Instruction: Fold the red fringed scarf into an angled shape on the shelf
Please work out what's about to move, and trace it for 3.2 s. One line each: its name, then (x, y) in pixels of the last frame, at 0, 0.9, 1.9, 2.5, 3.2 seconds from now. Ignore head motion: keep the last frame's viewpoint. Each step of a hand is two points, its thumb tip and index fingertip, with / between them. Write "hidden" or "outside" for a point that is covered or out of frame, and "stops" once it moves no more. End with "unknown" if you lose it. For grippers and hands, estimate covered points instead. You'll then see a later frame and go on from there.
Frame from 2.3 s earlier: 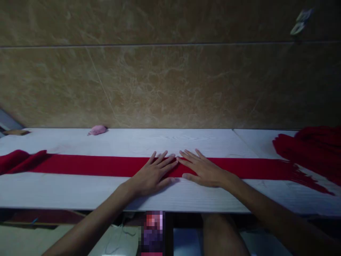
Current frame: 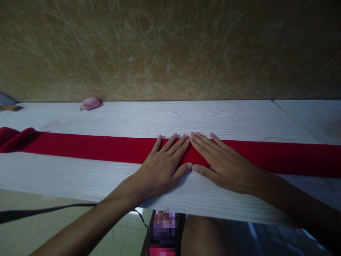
left hand: (193, 165)/(191, 140) (179, 159)/(180, 138) (186, 160)/(187, 140) (183, 160)/(186, 140) (195, 164)/(196, 142)
right hand: (192, 169)/(188, 138) (197, 164)/(189, 141) (198, 162)/(192, 139) (227, 161)/(218, 139) (198, 167)/(196, 141)

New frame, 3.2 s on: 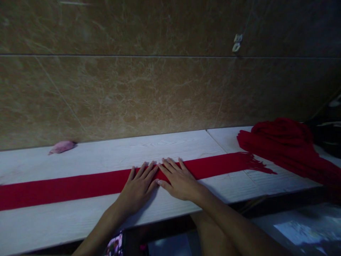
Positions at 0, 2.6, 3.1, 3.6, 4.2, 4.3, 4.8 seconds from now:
long red fringed scarf: (131, 180) (127, 182) (127, 182) (127, 182) (117, 184) (118, 184) (108, 186)
right hand: (155, 183)/(157, 165) (160, 184)/(158, 169) (160, 184)/(157, 169) (161, 185)/(157, 169) (171, 180)/(166, 166) (176, 182)/(170, 167) (142, 188)/(137, 170)

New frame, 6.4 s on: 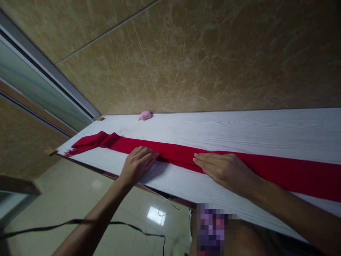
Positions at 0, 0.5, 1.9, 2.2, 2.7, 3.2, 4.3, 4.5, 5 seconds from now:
long red fringed scarf: (186, 157) (186, 157) (185, 155) (186, 155) (186, 157) (188, 160) (192, 162) (188, 159) (193, 160)
left hand: (157, 156)/(159, 156) (153, 160)/(161, 160) (167, 141)/(163, 144) (164, 140)/(157, 145) (158, 138)/(152, 141) (180, 167)/(187, 149) (159, 141)/(160, 132) (133, 138)/(129, 131) (160, 140)/(162, 129)
right hand: (205, 164)/(193, 162) (204, 172)/(193, 166) (191, 144)/(196, 148) (192, 147)/(202, 151) (221, 152)/(229, 153) (222, 179)/(211, 157) (243, 179)/(233, 150) (254, 182)/(243, 153) (243, 170)/(231, 146)

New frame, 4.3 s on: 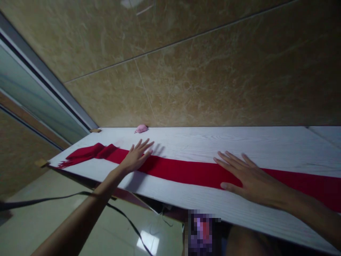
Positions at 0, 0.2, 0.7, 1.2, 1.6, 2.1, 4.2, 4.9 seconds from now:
long red fringed scarf: (180, 171) (178, 169) (181, 169) (183, 172) (188, 173) (199, 174) (232, 174) (210, 174)
left hand: (152, 152)/(154, 144) (129, 149)/(126, 143) (153, 151)/(156, 142) (182, 174)/(183, 156) (188, 165)/(189, 153) (190, 173)/(191, 157) unknown
right hand: (219, 184)/(213, 160) (229, 187)/(221, 162) (217, 175)/(210, 157) (203, 182)/(196, 165) (214, 208)/(202, 182) (318, 220)/(291, 192) (339, 207)/(318, 183) outside

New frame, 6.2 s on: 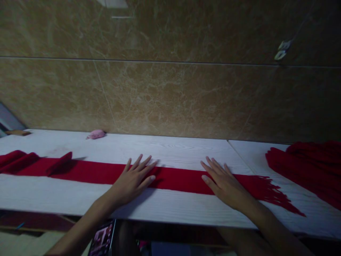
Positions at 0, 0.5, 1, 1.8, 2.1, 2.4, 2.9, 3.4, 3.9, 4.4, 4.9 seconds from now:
long red fringed scarf: (147, 176) (146, 177) (142, 176) (141, 176) (142, 176) (142, 176) (138, 176) stops
left hand: (154, 178)/(158, 163) (173, 179)/(172, 164) stops
right hand: (201, 176)/(198, 163) (177, 178)/(176, 165) stops

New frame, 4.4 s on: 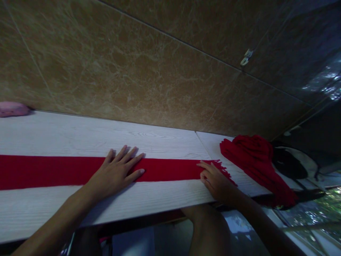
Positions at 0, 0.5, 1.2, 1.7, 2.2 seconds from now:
right hand: (204, 179)/(201, 183) (210, 180)/(207, 183) (205, 186)/(203, 189) (213, 185)/(210, 189) (214, 183)/(212, 185)

